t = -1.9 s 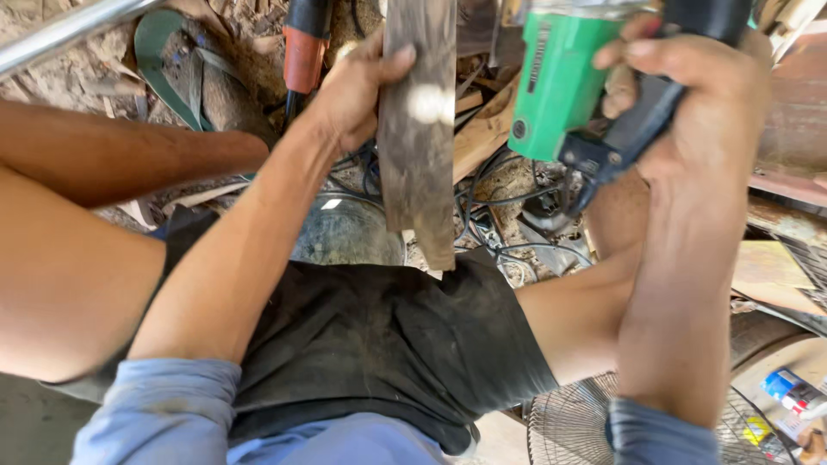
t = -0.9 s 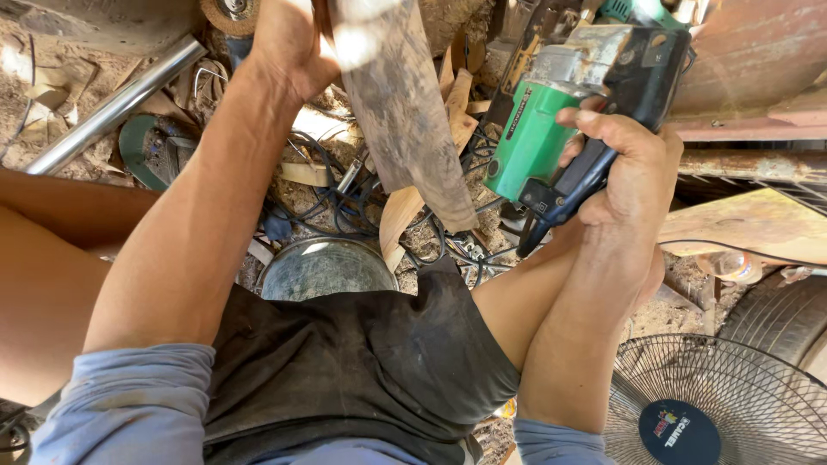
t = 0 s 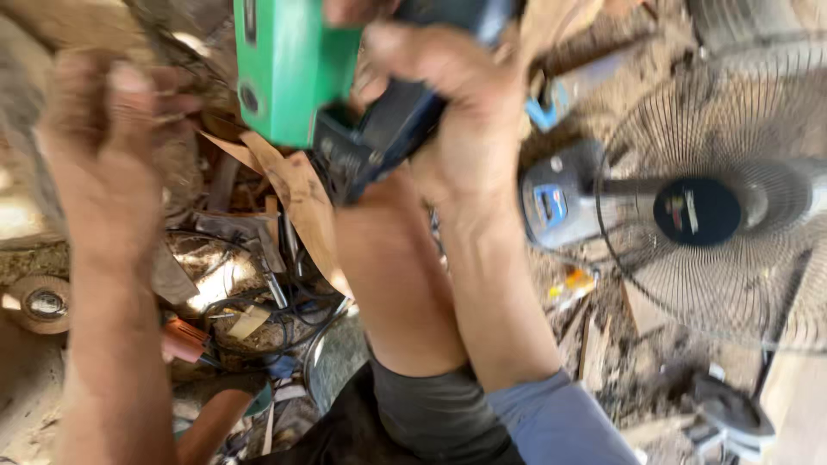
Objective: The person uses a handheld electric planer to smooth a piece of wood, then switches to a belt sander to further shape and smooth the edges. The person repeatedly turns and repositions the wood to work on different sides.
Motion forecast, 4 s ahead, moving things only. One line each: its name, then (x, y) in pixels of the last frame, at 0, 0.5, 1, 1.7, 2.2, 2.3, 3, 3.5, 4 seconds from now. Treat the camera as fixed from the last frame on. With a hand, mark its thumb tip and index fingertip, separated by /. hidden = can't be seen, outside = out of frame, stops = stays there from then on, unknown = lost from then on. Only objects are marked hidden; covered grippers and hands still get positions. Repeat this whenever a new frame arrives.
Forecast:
green and black handheld power tool: (342, 71) (585, 247) (516, 336) (473, 337) stops
black power cord with plug: (439, 208) (439, 208) (439, 208) (433, 262) (448, 278) (464, 262) (427, 234) (425, 226) (375, 237)
left hand: (140, 80)/(147, 78) (420, 180)/(404, 183) (405, 166)/(409, 162) (414, 205)/(413, 205) (400, 223)/(399, 207) (392, 210)/(391, 193) (324, 252)/(351, 235) (314, 247)/(339, 239) (278, 264)/(276, 263)
right hand: (400, 47)/(394, 17) (589, 263)/(586, 245) (528, 357)/(525, 343) (431, 279)/(441, 268) (440, 235)/(438, 249) (453, 234)/(445, 243) (417, 190)/(415, 181) (342, 280)/(339, 279) (408, 225)/(404, 219)

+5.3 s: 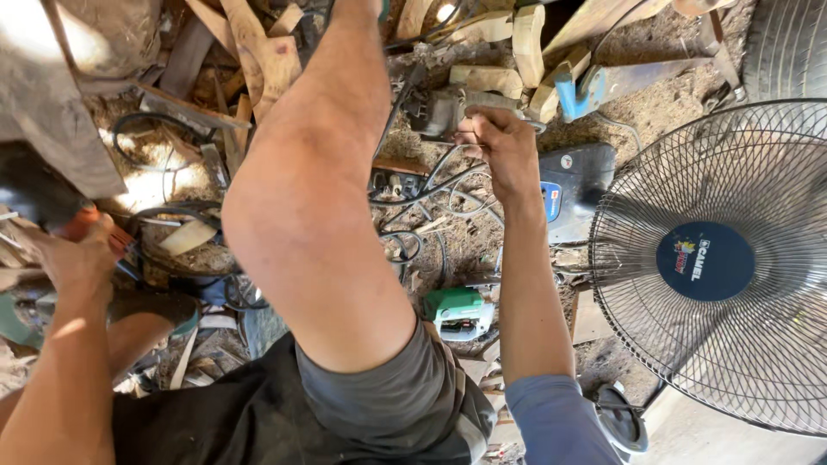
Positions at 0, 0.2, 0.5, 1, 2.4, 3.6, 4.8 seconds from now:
curved flat wooden board: (36, 90) (36, 90) (36, 90) (36, 90) (36, 90) (36, 90) outside
left hand: (110, 222)/(24, 220) (117, 217)/(20, 224) (104, 221)/(5, 224) (91, 220)/(8, 227) (134, 222)/(70, 241) outside/(24, 327) outside
right hand: (478, 118)/(470, 110) (458, 93)/(453, 82) outside (448, 14)/(461, 8) (416, 227)/(424, 228) (234, 32)/outside outside

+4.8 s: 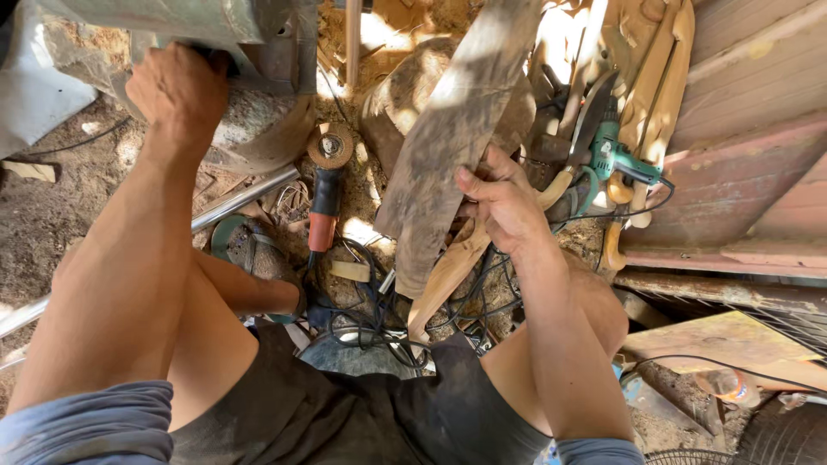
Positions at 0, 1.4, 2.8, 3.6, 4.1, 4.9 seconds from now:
curved flat wooden board: (455, 136) (589, 116) (399, 34) (400, 27) (397, 35) (401, 57)
left hand: (211, 51)/(201, 71) (412, 195)/(412, 191) (373, 113)/(374, 147) (368, 97)/(371, 128) (365, 128)/(367, 158) (370, 198)/(377, 219)
right hand: (459, 173)/(458, 154) (613, 93)/(560, 62) outside outside (397, 18)/(403, 7) (394, 79)/(403, 67)

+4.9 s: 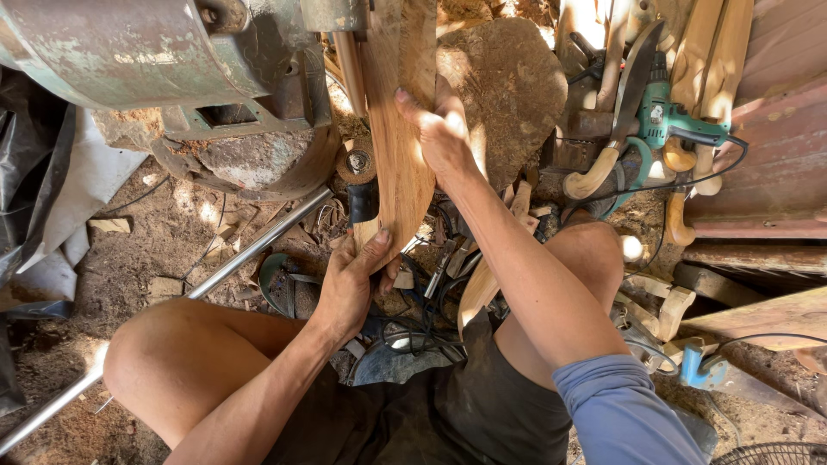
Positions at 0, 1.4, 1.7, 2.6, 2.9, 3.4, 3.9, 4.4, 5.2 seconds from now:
curved flat wooden board: (398, 84) (505, 108) (534, 110) (590, 100) (602, 202) (439, 210) (429, 204) (388, 202) (378, 193)
left hand: (383, 230)/(394, 248) (413, 271)/(392, 230) (404, 237)/(413, 210) (407, 216)/(405, 192) (395, 205)/(423, 196) (466, 266)/(415, 190) (443, 256)/(402, 184) (403, 200)/(377, 159) (393, 181)/(372, 145)
right hand: (397, 100)/(408, 80) (509, 128)/(502, 106) (537, 128)/(538, 97) (568, 128)/(576, 111) (502, 186)/(522, 190) (504, 180)/(494, 145) (460, 143)/(457, 92) (391, 120)/(382, 94) (378, 89)/(369, 59)

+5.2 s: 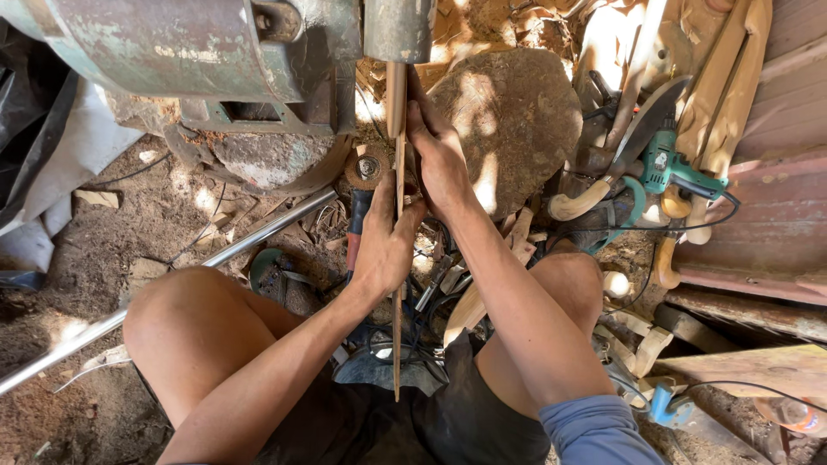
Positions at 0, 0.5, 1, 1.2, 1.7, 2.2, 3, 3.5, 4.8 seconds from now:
curved flat wooden board: (399, 213) (397, 266) (427, 250) (455, 227) (456, 204) (443, 196) (448, 213) (441, 181) (434, 157)
left hand: (417, 205)/(398, 166) (415, 262)/(388, 210) (436, 210)/(452, 223) (450, 207)/(464, 208) (448, 180)/(459, 183) (438, 159)/(443, 167) (439, 174)/(447, 185) (409, 167)/(450, 165) (431, 204)/(440, 198)
right hand: (413, 114)/(405, 83) (411, 170)/(410, 125) (445, 145)/(491, 103) (450, 133)/(487, 77) (430, 107)/(460, 37) (430, 82)/(471, 28) (423, 97)/(452, 37) (451, 74)/(483, 36) (430, 74)/(446, 20)

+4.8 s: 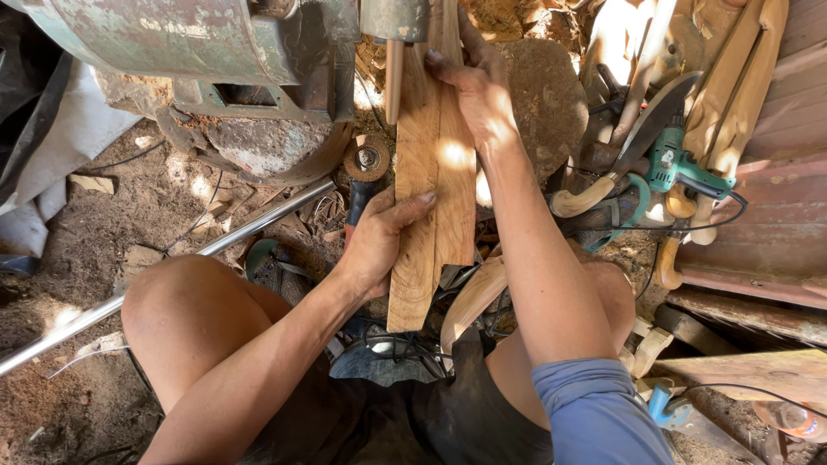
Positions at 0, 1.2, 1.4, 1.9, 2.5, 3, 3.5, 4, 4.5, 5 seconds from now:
curved flat wooden board: (433, 149) (471, 183) (500, 214) (496, 221) (469, 235) (442, 197) (432, 191) (427, 199) (422, 213) (419, 225)
left hand: (427, 197)/(437, 191) (451, 235)/(463, 207) (473, 255)/(473, 209) (472, 251)/(480, 244) (455, 259)/(432, 227) (443, 202)/(455, 212) (431, 190)/(440, 196) (423, 204)/(432, 209) (417, 216)/(426, 218) (413, 229)/(419, 223)
right hand: (431, 61)/(449, 5) (512, 194)/(513, 166) (523, 195)/(490, 176) (489, 237)/(501, 193) (511, 201)/(503, 155) (469, 96)/(508, 55) (443, 95)/(462, 66) (434, 111)/(456, 84) (429, 126)/(450, 101) (427, 140)/(449, 114)

